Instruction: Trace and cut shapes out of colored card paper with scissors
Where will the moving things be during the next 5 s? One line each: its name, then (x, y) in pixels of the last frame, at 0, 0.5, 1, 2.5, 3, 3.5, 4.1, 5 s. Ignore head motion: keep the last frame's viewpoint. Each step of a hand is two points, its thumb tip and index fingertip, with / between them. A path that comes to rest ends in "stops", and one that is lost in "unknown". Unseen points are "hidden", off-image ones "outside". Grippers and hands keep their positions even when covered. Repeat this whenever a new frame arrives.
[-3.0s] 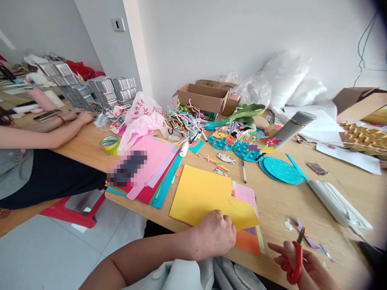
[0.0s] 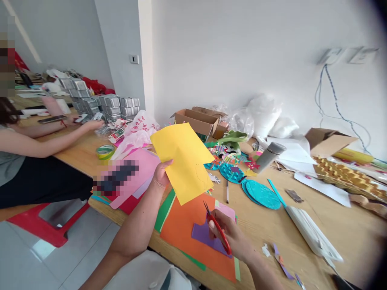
yellow card sheet: (183, 161) (178, 165) (180, 166) (184, 169) (185, 169) (186, 170) (188, 172) (188, 173)
red-handled scissors: (218, 228) (209, 213) hidden (209, 210) stops
left hand: (173, 161)/(177, 152) (170, 162)/(172, 155) (172, 164)/(174, 155) (177, 168)/(179, 157) (179, 169)/(181, 159) (179, 170)/(182, 160) (181, 172)/(185, 164) (182, 173)/(186, 164)
right hand: (208, 225)/(213, 233) (201, 209)/(204, 215) unknown

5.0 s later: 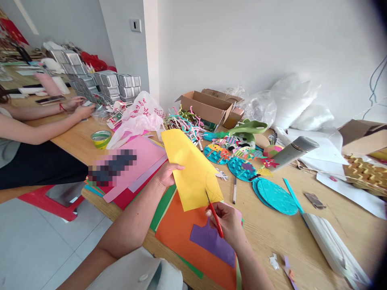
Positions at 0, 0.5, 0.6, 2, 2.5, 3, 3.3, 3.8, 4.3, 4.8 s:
right hand: (203, 212)/(210, 217) (203, 210)/(211, 218) (203, 210)/(211, 217) (205, 214)/(213, 222) (206, 211)/(212, 222) (206, 213)/(214, 225) (206, 211)/(215, 226) (203, 210)/(215, 223) (205, 210)/(213, 223) (204, 210)/(215, 221)

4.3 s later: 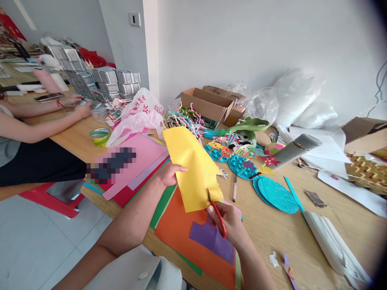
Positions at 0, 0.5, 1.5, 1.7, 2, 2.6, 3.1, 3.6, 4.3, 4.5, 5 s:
right hand: (204, 208)/(212, 221) (204, 208)/(215, 219) (213, 214)/(218, 224) (206, 214)/(217, 224) (206, 213)/(216, 224) (204, 208)/(214, 221) (205, 207)/(213, 220) (206, 204)/(213, 219) stops

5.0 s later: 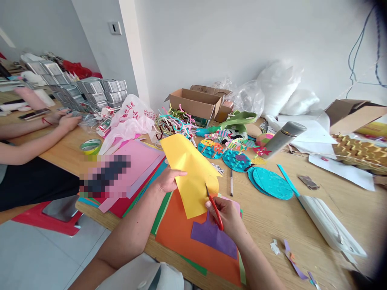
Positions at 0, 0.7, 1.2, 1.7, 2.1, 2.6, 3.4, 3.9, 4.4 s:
red-handled scissors: (213, 207) (213, 206) (213, 206) (213, 206) (212, 206) (229, 205) (224, 208) stops
left hand: (188, 174)/(191, 162) (189, 175)/(192, 161) (189, 176)/(192, 161) (189, 177)/(194, 166) (188, 170)/(192, 165) (176, 162)/(182, 156) (181, 167)/(187, 161) stops
right hand: (202, 203)/(213, 215) (201, 201)/(212, 214) (202, 202)/(211, 213) (202, 202)/(211, 213) (201, 202)/(212, 213) (220, 200)/(224, 211) (212, 203)/(220, 213) (213, 201)/(220, 214) (211, 204)/(221, 212)

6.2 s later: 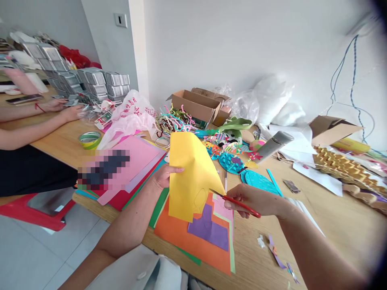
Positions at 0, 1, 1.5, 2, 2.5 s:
right hand: (223, 207)/(238, 211) (224, 207)/(244, 210) (223, 209)/(244, 212) (225, 207)/(242, 215) (228, 209)/(235, 221)

